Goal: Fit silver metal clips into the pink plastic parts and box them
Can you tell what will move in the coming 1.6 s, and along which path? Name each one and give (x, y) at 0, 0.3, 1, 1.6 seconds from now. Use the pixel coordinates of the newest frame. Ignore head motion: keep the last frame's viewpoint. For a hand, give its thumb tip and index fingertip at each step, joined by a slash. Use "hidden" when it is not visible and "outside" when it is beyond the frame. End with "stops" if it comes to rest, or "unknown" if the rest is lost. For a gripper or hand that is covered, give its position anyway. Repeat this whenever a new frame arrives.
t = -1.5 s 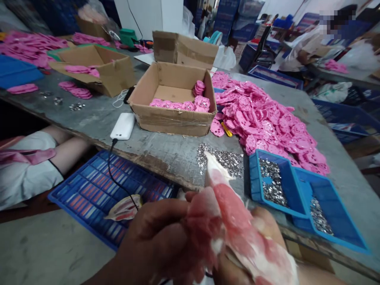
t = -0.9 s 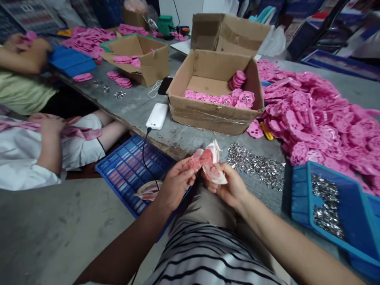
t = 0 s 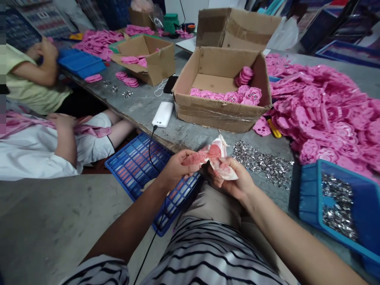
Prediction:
red-stained white tissue: (214, 158) (215, 157) (214, 161) (199, 145)
left hand: (203, 167)/(197, 158) (192, 153)/(201, 157) (202, 149)/(198, 152) (195, 140)/(193, 146)
right hand: (219, 160)/(217, 167) (217, 160)/(216, 162) (220, 168)/(216, 171) (201, 145)/(202, 147)

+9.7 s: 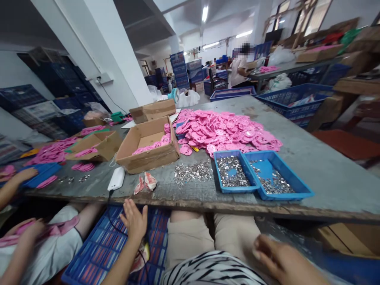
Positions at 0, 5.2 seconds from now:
left hand: (142, 204)/(130, 200) (211, 240)/(209, 235)
right hand: (257, 239)/(257, 248) (221, 236)/(219, 231)

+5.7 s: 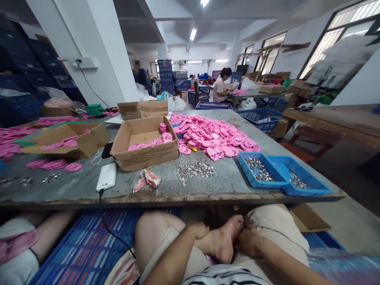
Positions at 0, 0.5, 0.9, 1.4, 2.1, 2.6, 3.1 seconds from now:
pink plastic part: hidden hidden hidden hidden (216, 161) (222, 173) (220, 175)
right hand: (238, 245)/(241, 242) (246, 246)/(244, 251) (230, 233)/(229, 236) (224, 192)/(230, 201) (214, 164)/(217, 162) (221, 178)/(221, 180) (220, 180)/(221, 180)

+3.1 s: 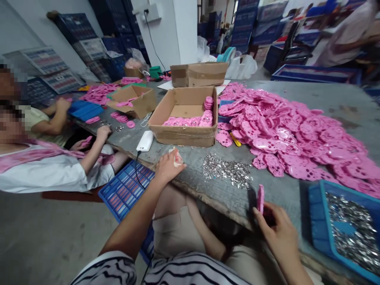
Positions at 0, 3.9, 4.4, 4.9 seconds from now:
white power bank: (145, 141) (126, 138) (124, 143) (124, 143)
left hand: (184, 165)/(176, 150) (132, 145)/(123, 139) (150, 134)/(140, 123) (179, 134)/(182, 132)

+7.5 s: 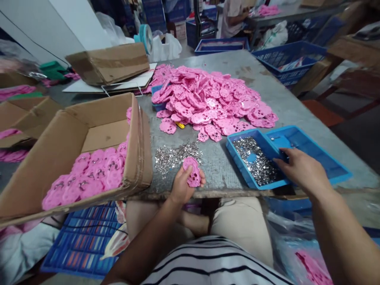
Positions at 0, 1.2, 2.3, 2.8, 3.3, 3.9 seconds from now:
pink plastic part: (192, 172) (187, 174) (190, 174) (183, 177) (186, 178) (194, 185)
blue tray with fewer metal clips: (315, 154) (301, 156) stops
small silver metal clip: hidden hidden (193, 176) (196, 174) (199, 182) (207, 186)
left hand: (194, 166)/(196, 168) (186, 171)/(189, 167) (192, 176)/(192, 167) (194, 180)/(188, 174) (198, 184)/(190, 179) (203, 196)/(191, 168)

